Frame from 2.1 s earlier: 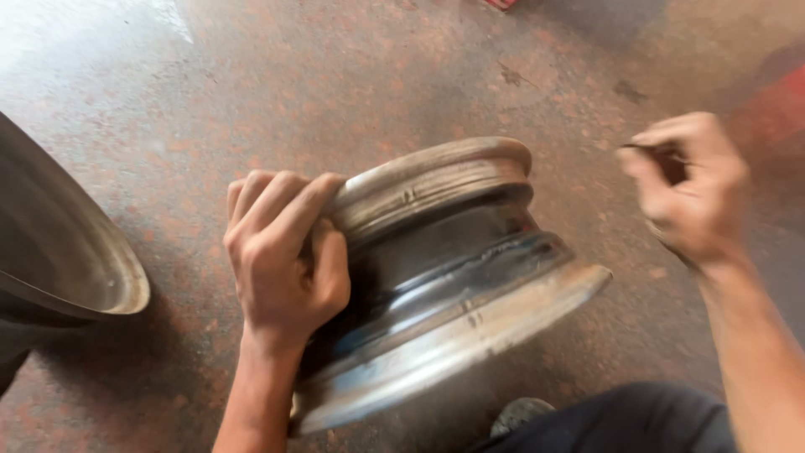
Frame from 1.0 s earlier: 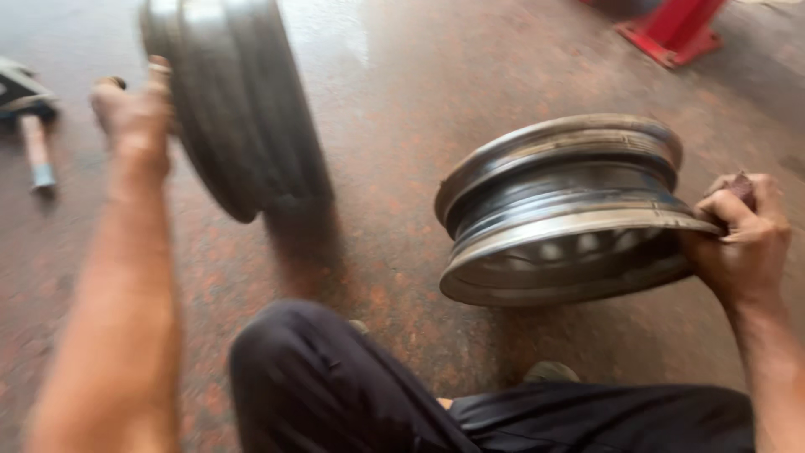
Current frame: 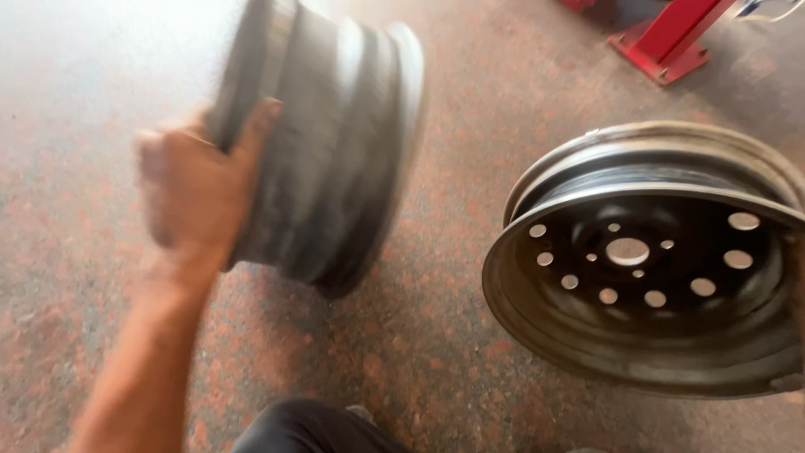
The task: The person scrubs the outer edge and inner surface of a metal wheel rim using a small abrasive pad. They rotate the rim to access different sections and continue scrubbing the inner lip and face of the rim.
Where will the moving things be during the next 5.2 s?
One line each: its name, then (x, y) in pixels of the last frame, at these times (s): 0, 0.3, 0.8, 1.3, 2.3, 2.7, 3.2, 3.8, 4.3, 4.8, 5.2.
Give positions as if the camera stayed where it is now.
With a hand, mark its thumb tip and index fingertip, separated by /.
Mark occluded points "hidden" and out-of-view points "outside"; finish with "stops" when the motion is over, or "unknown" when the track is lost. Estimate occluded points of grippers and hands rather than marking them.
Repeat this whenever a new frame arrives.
four-lug steel wheel rim with round vent holes: (643, 257) (655, 252) (666, 244) (673, 244) (694, 244) (552, 182) (386, 154) (410, 181) (429, 189) (405, 183) (386, 194)
dark five-lug steel wheel rim: (314, 151) (357, 163) (340, 176) (348, 186) (391, 204) stops
small reddish-brown abrasive pad: hidden hidden hidden hidden hidden hidden (549, 117) (560, 240) (495, 267) (496, 232) (488, 229)
left hand: (261, 115)/(243, 127) (361, 120)/(319, 142) (404, 259)/(367, 252) (412, 289)/(386, 281) (579, 245)/(566, 249) (410, 170)/(421, 174) unknown

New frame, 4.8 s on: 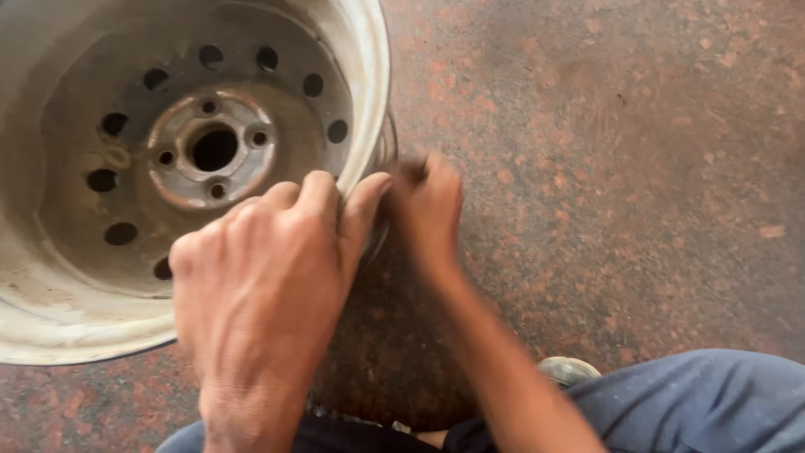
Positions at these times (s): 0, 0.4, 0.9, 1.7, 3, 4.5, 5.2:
four-lug steel wheel rim with round vent holes: (189, 157) (183, 178) (207, 167) (192, 159) (185, 167) (190, 160) (190, 153)
small reddish-brown abrasive pad: (406, 174) (400, 171) (412, 188) (415, 170) (411, 185) (419, 161) (417, 146)
left hand: (367, 204)/(314, 242) (370, 196)/(339, 199) (367, 194)/(339, 216) (379, 174)/(341, 224) (376, 192)/(348, 140) stops
right hand: (386, 179)/(396, 189) (385, 174)/(399, 191) (390, 177)/(400, 187) (388, 159)/(396, 166) (386, 168)/(403, 175) (397, 161)/(404, 168) (400, 161)/(407, 173)

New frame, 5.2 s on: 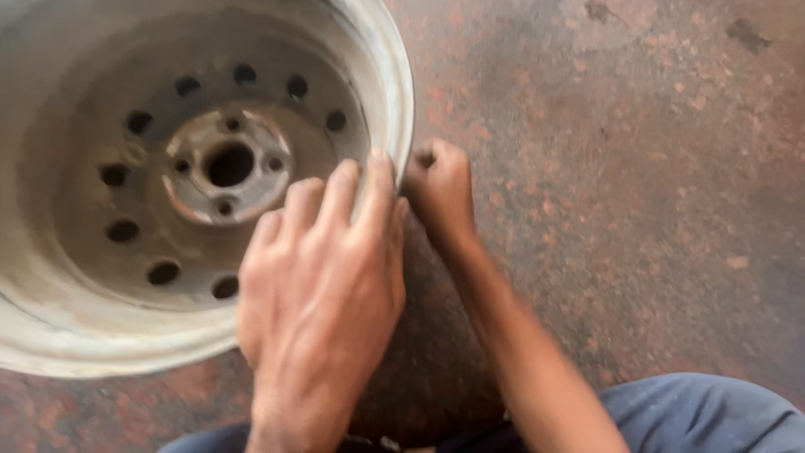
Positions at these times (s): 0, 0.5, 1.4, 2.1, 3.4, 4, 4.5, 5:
four-lug steel wheel rim with round vent holes: (201, 170) (191, 174) (210, 189) (229, 192) (217, 178) (196, 181) (206, 191) (216, 187)
small reddish-brown abrasive pad: (421, 161) (419, 174) (419, 174) (419, 191) (417, 153) (415, 170) (417, 204) (419, 195)
left hand: (391, 222)/(368, 168) (386, 221)/(362, 167) (353, 262)/(400, 169) (381, 262)/(411, 174) (377, 250)/(396, 165) (370, 251)/(390, 161) (371, 256)/(390, 164) (371, 264)/(396, 171)
right hand: (403, 176)/(409, 187) (398, 187)/(403, 193) (389, 181)/(401, 195) (392, 183)/(401, 188) (401, 157)/(408, 165) (398, 163)/(408, 174) (387, 193)/(397, 210) (388, 185)/(396, 196)

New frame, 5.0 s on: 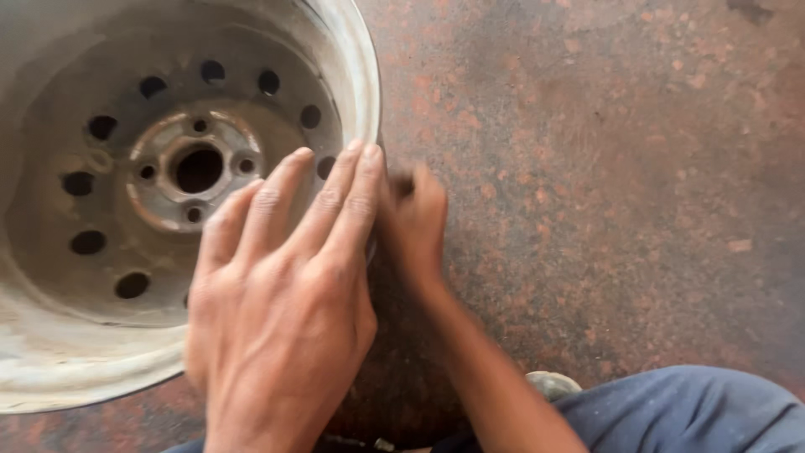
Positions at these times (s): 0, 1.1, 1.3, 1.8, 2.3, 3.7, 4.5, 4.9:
four-lug steel wheel rim with round vent holes: (176, 179) (162, 224) (176, 195) (177, 195) (161, 193) (171, 195) (155, 219) (175, 208)
small reddish-brown abrasive pad: (399, 186) (389, 266) (409, 182) (408, 173) (404, 195) (402, 132) (403, 259) (419, 176)
left hand: (340, 251)/(357, 157) (367, 237)/(379, 173) (367, 237)/(383, 174) (369, 236)/(380, 179) (363, 231)/(375, 178) (360, 228)/(374, 175) (370, 230)/(381, 173) (374, 239)/(386, 186)
right hand: (366, 177)/(376, 188) (370, 238)/(381, 246) (382, 181)/(390, 192) (378, 169)/(393, 186) (383, 177)/(394, 188) (384, 143)/(397, 153) (381, 221)/(386, 230) (387, 187)/(394, 191)

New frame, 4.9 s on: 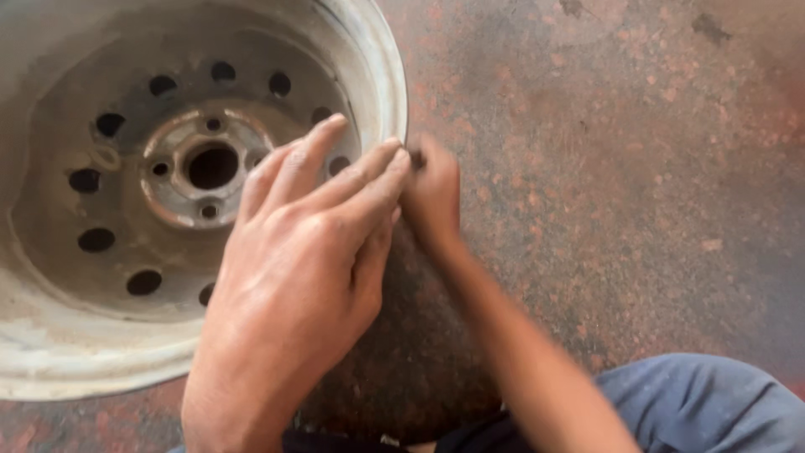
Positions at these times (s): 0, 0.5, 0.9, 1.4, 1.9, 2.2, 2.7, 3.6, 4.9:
four-lug steel wheel rim with round vent holes: (189, 176) (180, 166) (208, 161) (190, 165) (184, 166) (162, 149) (211, 155) (182, 148) (197, 140)
small reddish-brown abrasive pad: (415, 160) (410, 190) (420, 179) (411, 195) (428, 245) (488, 223) (424, 212) (406, 171) (409, 151)
left hand: (384, 213)/(395, 162) (381, 208)/(395, 160) (382, 209)/(398, 158) (373, 209)/(388, 154) (391, 179)/(339, 124) (371, 168)/(353, 152) (435, 172)/(381, 187) (385, 178)/(367, 129) (390, 189)/(370, 142)
right hand: (384, 169)/(390, 175) (379, 162)/(392, 174) (393, 181)/(404, 180) (382, 165)/(396, 167) (419, 231)/(423, 238) (499, 200)/(490, 205) (402, 191)/(406, 203) (374, 153)/(388, 161) (380, 146)/(394, 157)

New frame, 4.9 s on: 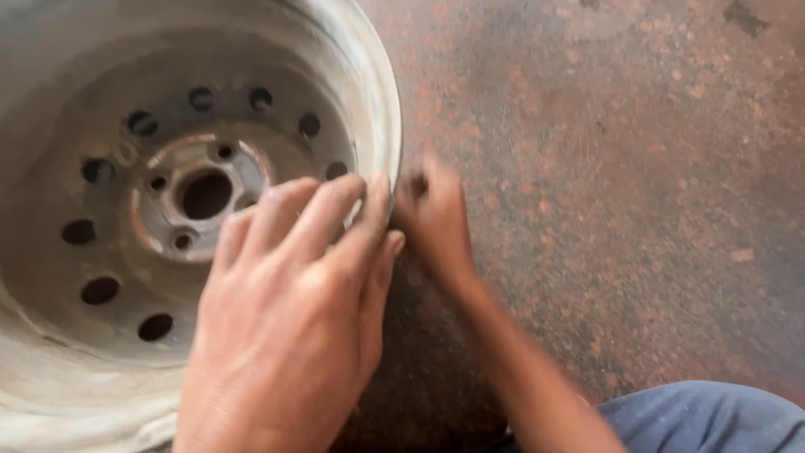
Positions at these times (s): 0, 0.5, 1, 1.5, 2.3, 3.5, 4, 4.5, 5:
four-lug steel wheel rim with round vent holes: (186, 208) (176, 219) (188, 209) (198, 208) (163, 202) (172, 220) (137, 235) (150, 241) (94, 230)
small reddish-brown abrasive pad: (414, 185) (409, 229) (413, 180) (413, 165) (412, 206) (416, 217) (412, 229) (408, 241) (434, 239)
left hand: (390, 249)/(369, 196) (384, 251)/(364, 199) (384, 251)/(367, 198) (386, 245)/(368, 190) (387, 249)/(368, 195) (392, 241)/(374, 184) (368, 207)/(351, 177) (355, 284)/(358, 229) (372, 225)/(353, 205)
right hand: (384, 181)/(399, 191) (380, 205)/(397, 218) (384, 187)/(399, 199) (385, 174)/(399, 182) (386, 174)/(397, 185) (394, 201)/(404, 208) (382, 254)/(381, 235) (380, 223)/(398, 238) (408, 228)/(417, 234)

